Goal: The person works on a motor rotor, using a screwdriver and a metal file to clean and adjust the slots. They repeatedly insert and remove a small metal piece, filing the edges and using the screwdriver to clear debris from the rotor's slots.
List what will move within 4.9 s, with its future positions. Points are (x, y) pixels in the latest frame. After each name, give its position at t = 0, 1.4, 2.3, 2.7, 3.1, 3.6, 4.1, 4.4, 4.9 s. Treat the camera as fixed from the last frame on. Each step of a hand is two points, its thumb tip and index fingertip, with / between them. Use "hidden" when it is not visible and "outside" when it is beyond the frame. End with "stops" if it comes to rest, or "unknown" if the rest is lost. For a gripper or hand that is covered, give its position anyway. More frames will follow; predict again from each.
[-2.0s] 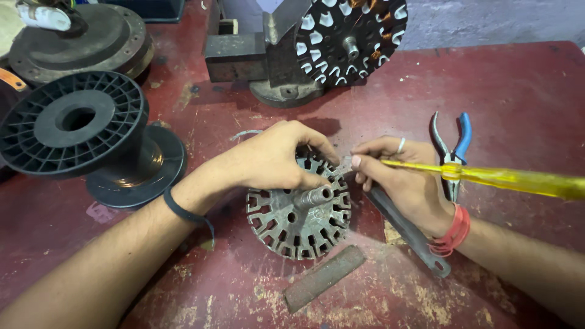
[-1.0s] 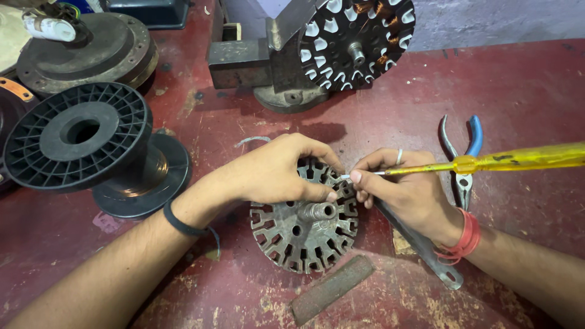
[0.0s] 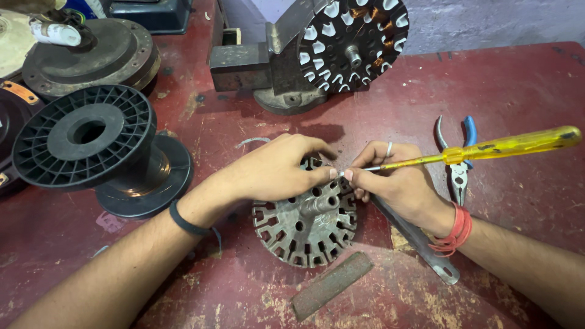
yellow-handled screwdriver: (457, 155) (464, 205) (453, 232) (451, 232) (451, 233) (451, 232) (444, 226) (457, 212) (445, 236)
left hand: (339, 171)/(337, 154) (332, 182)/(340, 174) (331, 179)/(338, 172) (330, 180)/(337, 173) (330, 179)/(337, 172) (329, 179)/(335, 171) (326, 179)/(329, 170) (323, 172)/(333, 173) (318, 199)/(343, 175)
right hand: (349, 174)/(353, 174) (353, 188)/(352, 185) (342, 190)/(353, 192) (345, 184)/(354, 186) (344, 188)/(351, 190) (346, 184)/(354, 186) (344, 182)/(348, 183) (350, 189)/(349, 184) (336, 199)/(342, 195)

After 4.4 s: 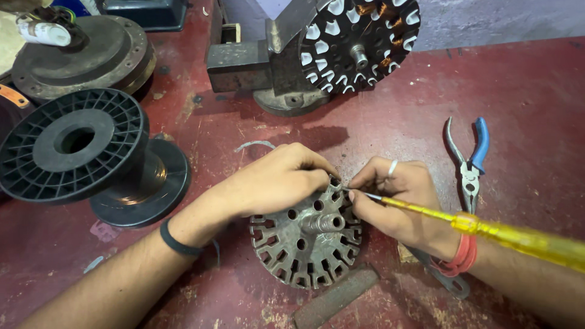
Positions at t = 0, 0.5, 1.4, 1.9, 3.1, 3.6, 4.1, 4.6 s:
yellow-handled screwdriver: (468, 225) (458, 249) (454, 273) (471, 251) (402, 179) (412, 200) stops
flat steel saw blade: (437, 270) (437, 270) (437, 270) (437, 270) (437, 270) (418, 247) (402, 247) (343, 243)
left hand: (326, 180)/(337, 180) (321, 208)/(347, 183) (322, 213)/(347, 187) (324, 213)/(346, 183) (320, 209)/(338, 181) (318, 210)/(342, 176) (321, 210)/(346, 177) (315, 207)/(348, 178)
right hand: (354, 197)/(353, 192) (340, 209)/(346, 205) (342, 200)/(351, 200) (355, 188)/(359, 189) (424, 192)/(436, 189) (398, 237)/(394, 209) (393, 235)/(394, 227) (349, 233)/(336, 198)

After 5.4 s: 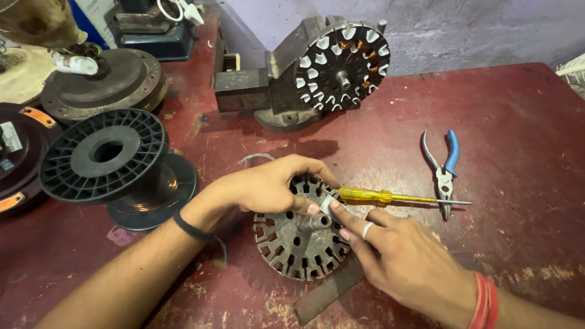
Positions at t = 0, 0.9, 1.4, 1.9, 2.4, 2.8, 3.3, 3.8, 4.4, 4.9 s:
flat steel saw blade: (329, 207) (332, 206) (333, 218) (327, 218) (327, 221) (325, 220) (330, 219) (336, 201) (385, 195) (338, 204)
left hand: (318, 215)/(338, 187) (316, 215)/(334, 186) (316, 219)/(341, 188) (316, 219)/(344, 190) (318, 214)/(342, 186) (317, 208)/(344, 188) (317, 209)/(343, 188) (315, 208)/(342, 188) (305, 188)/(321, 156) (345, 261)/(300, 166)
right hand: (345, 239)/(331, 203) (345, 238)/(331, 200) (346, 238)/(332, 209) (346, 238)/(330, 208) (348, 241)/(332, 215) (342, 241)/(330, 215) (349, 240)/(334, 209) (349, 226)/(336, 198) (372, 202)/(365, 179) (346, 224)/(333, 198)

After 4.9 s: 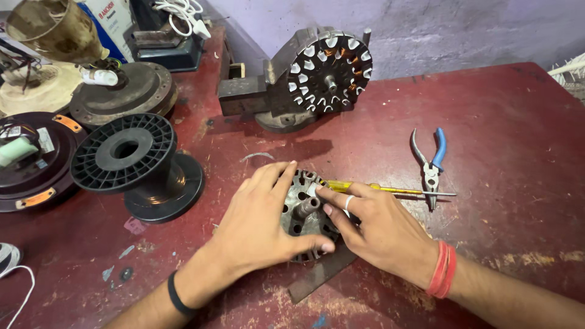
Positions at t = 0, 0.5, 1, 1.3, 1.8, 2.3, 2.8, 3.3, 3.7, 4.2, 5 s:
flat steel saw blade: (315, 192) (303, 196) (303, 184) (303, 183) (304, 199) (308, 204) (305, 202) (312, 207) (331, 216) (309, 201) (312, 193)
left hand: (328, 247)/(289, 162) (315, 233)/(294, 160) (315, 234)/(294, 162) (313, 233)/(296, 159) (313, 234)/(295, 163) (313, 234)/(297, 167) (313, 235)/(297, 168) (310, 237)/(300, 169) (309, 236)/(288, 167) (313, 241)/(298, 171) (317, 241)/(300, 174)
right hand: (330, 214)/(319, 190) (325, 225)/(305, 194) (322, 217)/(308, 178) (326, 219)/(308, 179) (323, 231)/(308, 194) (335, 238)/(315, 200) (326, 227)/(311, 197) (324, 220)/(309, 194) (328, 228)/(318, 201) (328, 224)/(309, 197) (328, 219)/(312, 190)

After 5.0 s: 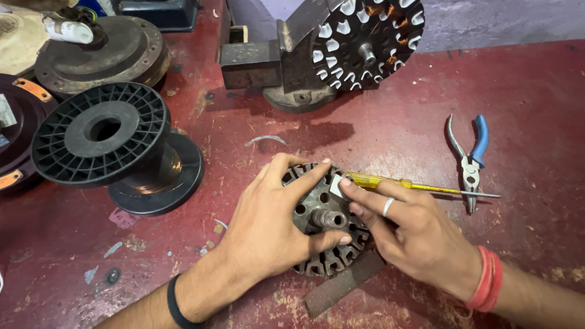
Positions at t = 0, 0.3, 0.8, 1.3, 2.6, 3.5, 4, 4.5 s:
flat steel saw blade: (339, 187) (336, 200) (335, 205) (338, 204) (334, 197) (427, 167) (424, 184) (422, 188)
left hand: (346, 245)/(325, 164) (346, 243)/(325, 164) (347, 244)/(327, 164) (348, 244)/(324, 165) (339, 241)/(323, 159) (338, 233)/(317, 149) (337, 232)/(309, 141) (336, 240)/(315, 145)
right hand: (357, 218)/(340, 184) (356, 223)/(340, 192) (353, 226)/(335, 192) (355, 227)/(338, 197) (354, 221)/(336, 194) (412, 170)/(413, 135) (403, 197)/(407, 161) (407, 195)/(401, 172)

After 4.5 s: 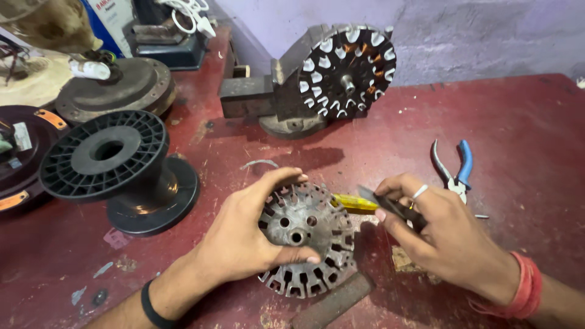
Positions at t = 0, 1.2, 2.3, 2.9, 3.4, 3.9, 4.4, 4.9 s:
flat steel saw blade: (398, 210) (434, 238) stops
flat brown abrasive file strip: (332, 303) (327, 316) (329, 223) (327, 230) (329, 222) (330, 219) (326, 231) (322, 234)
left hand: (318, 261)/(298, 170) (310, 256)/(299, 185) (321, 258)/(308, 187) (320, 258)/(307, 189) (322, 258)/(308, 189) (315, 255)/(308, 190) (309, 254)/(307, 189) (305, 254)/(307, 188)
right hand: (390, 219)/(382, 196) (359, 324)/(350, 308) (345, 230)/(333, 214) (329, 236)/(323, 216) (335, 225)/(330, 213) (340, 234)/(334, 217) (324, 235)/(320, 218) (320, 238)/(316, 221)

